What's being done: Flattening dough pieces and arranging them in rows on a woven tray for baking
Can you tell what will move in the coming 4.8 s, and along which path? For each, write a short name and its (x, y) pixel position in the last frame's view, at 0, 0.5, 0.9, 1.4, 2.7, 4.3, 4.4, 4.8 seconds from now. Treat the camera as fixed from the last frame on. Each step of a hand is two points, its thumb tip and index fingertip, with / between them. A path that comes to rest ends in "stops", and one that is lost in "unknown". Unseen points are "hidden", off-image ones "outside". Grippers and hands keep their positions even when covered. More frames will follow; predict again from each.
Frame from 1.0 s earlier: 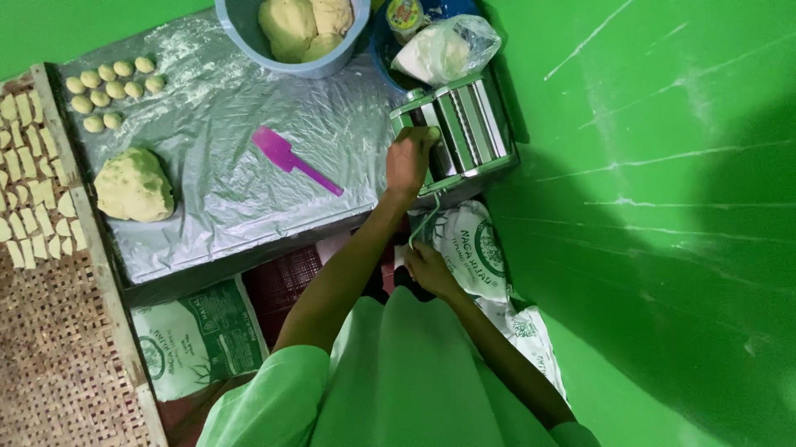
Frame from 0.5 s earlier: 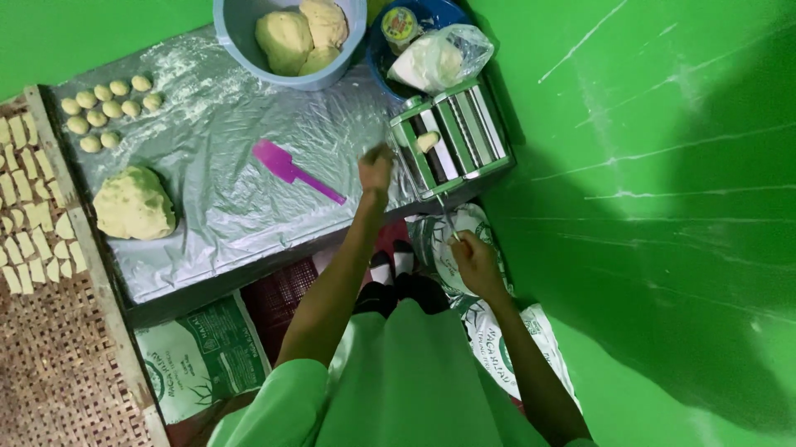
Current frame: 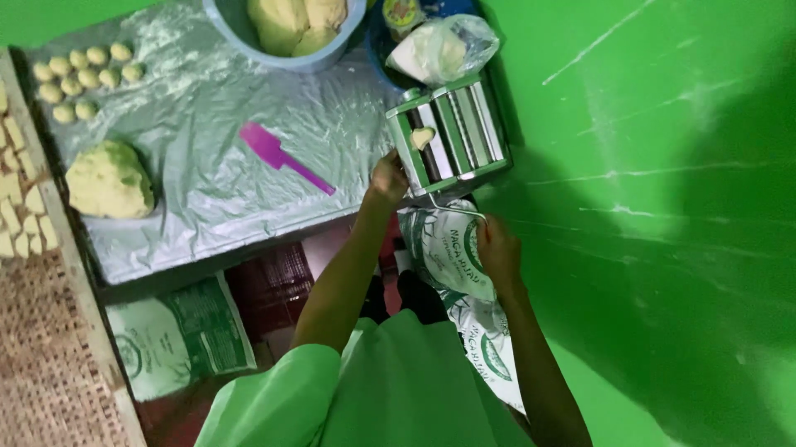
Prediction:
small dough piece: (422, 137) (423, 138) (420, 140) (420, 130) (420, 140) (400, 152) stops
pasta machine crank handle: (463, 212) (453, 211) (419, 224) (442, 215) (425, 220) (423, 222) (429, 221) (477, 207)
left hand: (395, 147)/(409, 147) (401, 145)/(414, 142) (400, 146)/(412, 143) (399, 137)/(411, 137) (407, 144)/(407, 135) (392, 146)/(393, 141) (388, 145)/(388, 140) (385, 145)/(386, 141)
right hand: (479, 221)/(482, 219) (459, 216)/(460, 223) (406, 233)/(404, 253) (440, 239)/(441, 253) (406, 244)/(415, 275) (402, 234)/(412, 260) (414, 241)/(419, 262) (490, 215)/(495, 235)

